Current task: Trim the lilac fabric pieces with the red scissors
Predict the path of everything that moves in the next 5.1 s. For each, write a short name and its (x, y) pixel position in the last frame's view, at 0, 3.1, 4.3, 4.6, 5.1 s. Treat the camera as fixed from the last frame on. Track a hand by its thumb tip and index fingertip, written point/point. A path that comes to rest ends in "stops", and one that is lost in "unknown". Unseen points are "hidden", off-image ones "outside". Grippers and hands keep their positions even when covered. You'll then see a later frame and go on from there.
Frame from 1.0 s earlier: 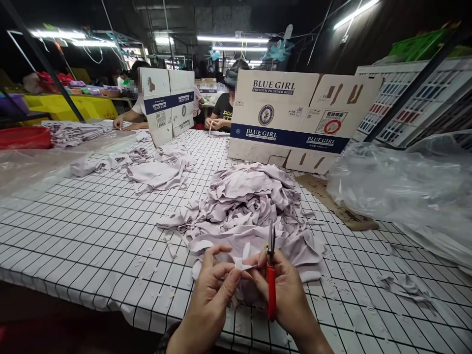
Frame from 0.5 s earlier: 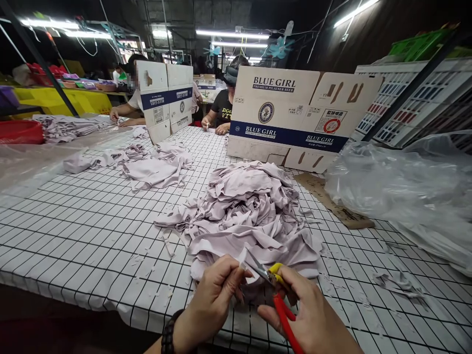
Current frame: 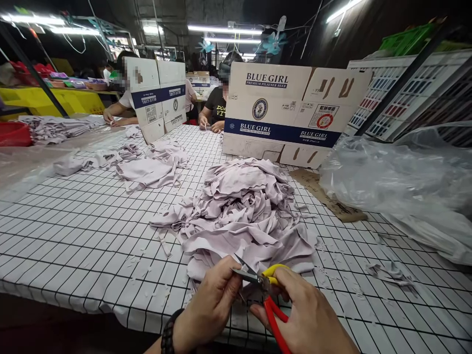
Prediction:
red and yellow scissors: (266, 290) (330, 306) (251, 219) (259, 227) (276, 232)
lilac fabric piece: hidden (253, 224) (237, 252) (243, 257) (251, 263)
left hand: (241, 274)/(244, 289) (262, 225)/(262, 224) (232, 266)/(250, 273) (241, 275)/(253, 279) unknown
right hand: (257, 302)/(267, 294) (305, 297)/(311, 314) (249, 231)/(246, 225) (260, 243)/(254, 234) (271, 244)/(270, 233)

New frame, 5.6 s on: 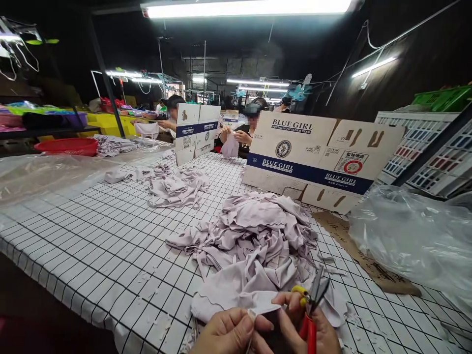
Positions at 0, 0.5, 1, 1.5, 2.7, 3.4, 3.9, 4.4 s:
red and yellow scissors: (309, 310) (280, 330) outside outside outside (253, 277) (396, 290) (260, 260)
lilac fabric piece: (257, 298) (251, 317) (265, 320) (262, 325) (262, 327) (223, 312) (226, 325) (177, 190)
left hand: (255, 314)/(267, 334) (248, 317)/(260, 336) (259, 339)/outside (257, 342)/outside (259, 341)/outside (192, 314)/(175, 337) unknown
right hand: (271, 303)/(279, 309) (252, 327)/(264, 333) outside outside outside (253, 283)/(254, 280) (334, 296)/(349, 301) (239, 270)/(247, 272)

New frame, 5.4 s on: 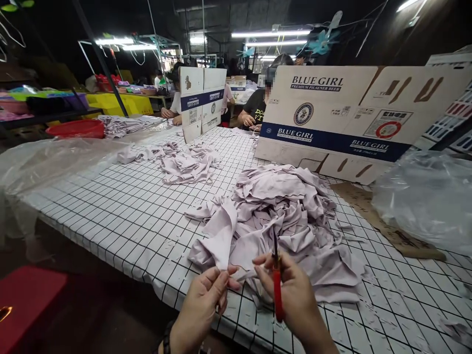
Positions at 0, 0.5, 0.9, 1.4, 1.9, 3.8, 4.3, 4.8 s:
red and yellow scissors: (277, 273) (234, 255) (238, 267) (252, 284) (251, 286) hidden hidden (294, 294)
lilac fabric piece: (221, 236) (215, 236) (216, 244) (226, 253) (226, 253) hidden (178, 163) hidden
lilac fabric piece: hidden hidden hidden hidden hidden hidden (237, 231) (248, 258)
left hand: (234, 271)/(239, 273) (210, 270)/(219, 274) (208, 266)/(221, 273) (222, 274)/(225, 293) (226, 277)/(228, 296) unknown
right hand: (248, 272)/(253, 268) (214, 260)/(223, 253) (220, 269)/(227, 261) (244, 303)/(260, 293) (243, 298)/(261, 295) unknown

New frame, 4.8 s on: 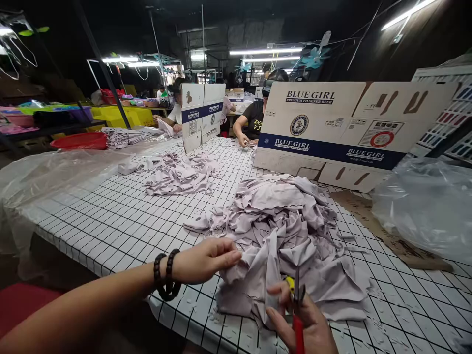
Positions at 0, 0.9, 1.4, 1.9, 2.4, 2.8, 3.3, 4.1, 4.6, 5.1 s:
red and yellow scissors: (296, 311) (303, 285) (270, 285) (313, 290) (305, 306) (298, 320) (299, 321) (297, 324) (296, 328) (298, 329)
lilac fabric piece: (247, 272) (270, 286) (277, 272) (278, 282) (278, 277) (278, 277) stops
left hand: (244, 253)/(232, 266) (265, 295)/(257, 308) (279, 298)/(274, 321) (272, 284)/(276, 305) (269, 289)/(272, 308) (268, 291)/(274, 309) (272, 293)/(274, 312) stops
right hand: (261, 301)/(270, 283) (275, 292)/(283, 277) (251, 304)/(262, 287) (287, 290)/(290, 293) unknown

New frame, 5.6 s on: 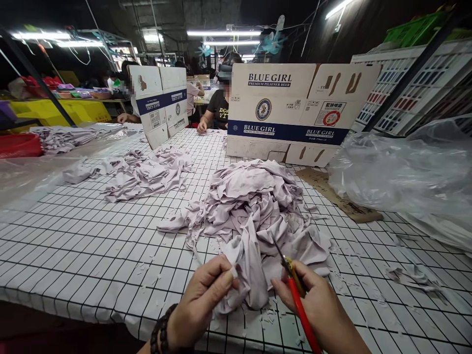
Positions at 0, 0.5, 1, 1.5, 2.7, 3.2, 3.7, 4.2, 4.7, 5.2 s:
red and yellow scissors: (291, 275) (231, 237) (243, 242) (238, 230) (222, 270) (230, 263) (244, 283) (242, 285) (243, 290) (243, 292)
lilac fabric piece: (249, 267) (167, 242) (121, 259) (170, 254) hidden hidden hidden hidden hidden hidden
lilac fabric piece: hidden hidden hidden hidden (207, 286) (214, 288) (218, 286) (218, 287) (217, 292) (218, 292)
left hand: (227, 269)/(232, 289) (94, 195)/(74, 218) (95, 192)/(77, 208) (122, 214)/(107, 229) (207, 272)/(213, 296) (203, 266)/(214, 275) (214, 270)/(214, 291) (216, 273)/(218, 291) (215, 275)/(216, 295) (215, 277)/(219, 296)
right hand: (270, 281)/(281, 284) (233, 245)/(233, 235) (221, 248)/(229, 238) (220, 233)/(230, 232) (201, 277)/(210, 264) (209, 272)/(219, 266) (233, 300)/(251, 290) (231, 299)/(249, 293) (232, 301)/(253, 302) (229, 299)/(258, 304)

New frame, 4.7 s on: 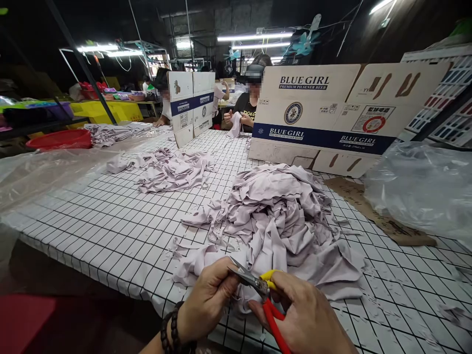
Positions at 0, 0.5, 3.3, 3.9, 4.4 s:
red and yellow scissors: (265, 294) (266, 296) (285, 296) (286, 299) hidden
lilac fabric piece: hidden hidden (231, 246) (214, 261) (225, 245)
left hand: (240, 273)/(239, 293) (240, 275)/(242, 294) (230, 235)/(232, 242) (206, 270)/(201, 264) (247, 269)/(251, 284)
right hand: (254, 303)/(275, 307) (251, 300)/(281, 311) (263, 301)/(275, 309) (265, 303)/(276, 309) unknown

